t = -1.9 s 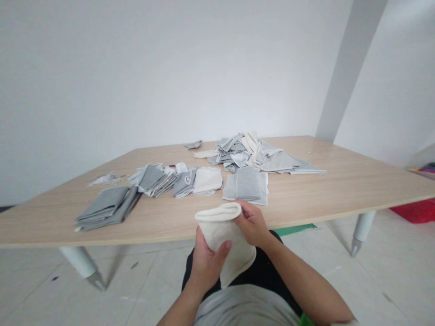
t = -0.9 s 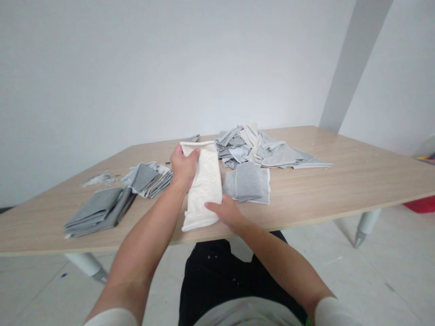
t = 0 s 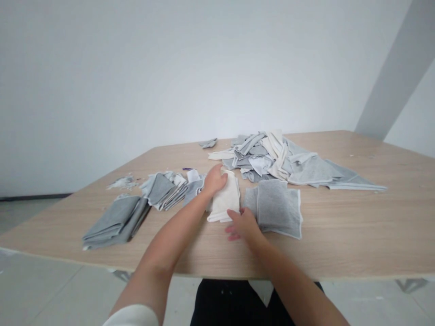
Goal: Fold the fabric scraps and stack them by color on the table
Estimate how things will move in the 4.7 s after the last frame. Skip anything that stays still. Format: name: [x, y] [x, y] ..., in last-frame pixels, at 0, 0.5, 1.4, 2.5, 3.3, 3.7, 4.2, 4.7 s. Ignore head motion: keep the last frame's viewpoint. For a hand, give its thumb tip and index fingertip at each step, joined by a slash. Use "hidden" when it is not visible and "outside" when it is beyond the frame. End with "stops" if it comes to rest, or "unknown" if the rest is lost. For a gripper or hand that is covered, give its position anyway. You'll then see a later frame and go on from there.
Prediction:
light gray fabric scrap: [311, 169] [311, 169] [310, 167] [322, 222] [298, 273] [317, 303] [304, 297] outside
left hand: [225, 175]/[222, 166] [236, 194]/[240, 190] [232, 210]/[236, 206] outside/[246, 223] unknown
right hand: [225, 211]/[235, 209] [265, 208]/[263, 213] [302, 180]/[301, 180] unknown

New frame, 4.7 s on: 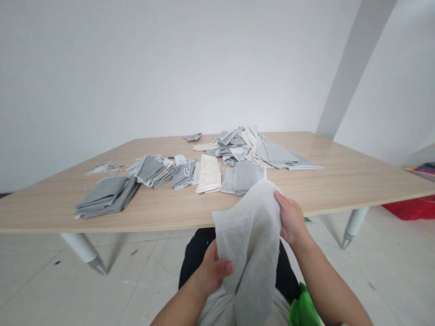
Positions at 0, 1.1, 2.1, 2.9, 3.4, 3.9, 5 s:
light gray fabric scrap: [250, 246] [237, 243] [245, 265] [242, 261] [244, 275] [245, 272] [238, 253]
left hand: [236, 267]/[240, 238] [225, 225]/[225, 215] [227, 288]/[237, 245] [203, 257]/[209, 243] [222, 242]/[226, 227] [205, 234]/[202, 213] [206, 227]/[199, 239]
right hand: [274, 192]/[269, 196] [256, 242]/[243, 257] [272, 252]/[261, 243] [284, 241]/[278, 226] [265, 236]/[255, 218] [274, 225]/[266, 215] [266, 232]/[258, 232]

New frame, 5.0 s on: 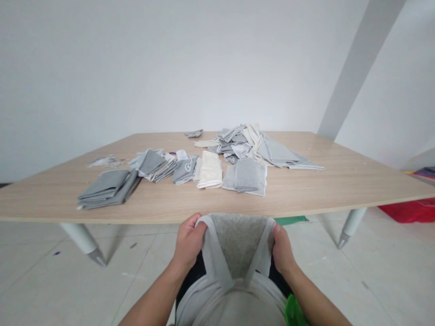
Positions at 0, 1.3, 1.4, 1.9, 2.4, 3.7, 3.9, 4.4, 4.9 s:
light gray fabric scrap: [238, 246] [239, 235] [238, 239] [230, 234] [233, 248] [232, 246] [233, 236] [235, 234] [238, 197]
left hand: [207, 221]/[200, 232] [212, 240]/[204, 214] [208, 234]/[203, 214] [187, 225]/[186, 217] [181, 233]/[183, 231] [194, 234]/[192, 232] [191, 228]/[187, 230] [191, 214]/[189, 224] [200, 184]/[198, 186]
right hand: [266, 227]/[258, 227] [269, 229]/[265, 230] [270, 227]/[265, 228] [271, 232]/[267, 227] [277, 239]/[272, 241] [277, 222]/[276, 222] [279, 221]/[278, 220] [284, 217]/[287, 219] [276, 180]/[279, 181]

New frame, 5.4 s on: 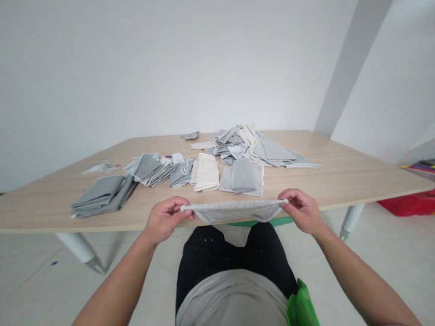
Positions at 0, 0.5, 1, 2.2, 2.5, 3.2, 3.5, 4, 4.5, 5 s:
light gray fabric scrap: [235, 211] [242, 187] [246, 169] [241, 173] [242, 178] [243, 180] [243, 179] [241, 175] [244, 170] [243, 162]
left hand: [191, 213]/[190, 210] [213, 169]/[208, 170] [216, 151]/[210, 153] [216, 180]/[218, 178] [219, 190]/[223, 189] [223, 179]/[227, 175] [222, 173]/[224, 172] [227, 164]/[225, 160] unknown
right hand: [282, 204]/[282, 201] [272, 161]/[275, 160] [276, 143]/[278, 141] [270, 179]/[265, 177] [271, 190]/[265, 188] [259, 174]/[256, 165] [259, 175]/[257, 172] [258, 179]/[257, 172] [262, 174]/[261, 170] [250, 178]/[250, 176]

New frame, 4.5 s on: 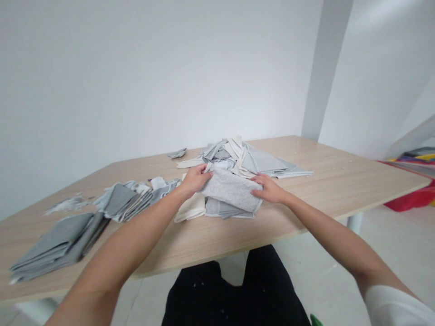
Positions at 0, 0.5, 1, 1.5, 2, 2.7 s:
light gray fabric scrap: [232, 190] [231, 181] [233, 192] [233, 189] [233, 195] [233, 195]
right hand: [252, 193]/[250, 188] [239, 200]/[239, 197] [240, 205]/[243, 212] [253, 208]/[254, 217] [265, 171]/[266, 169] [257, 171]/[262, 173]

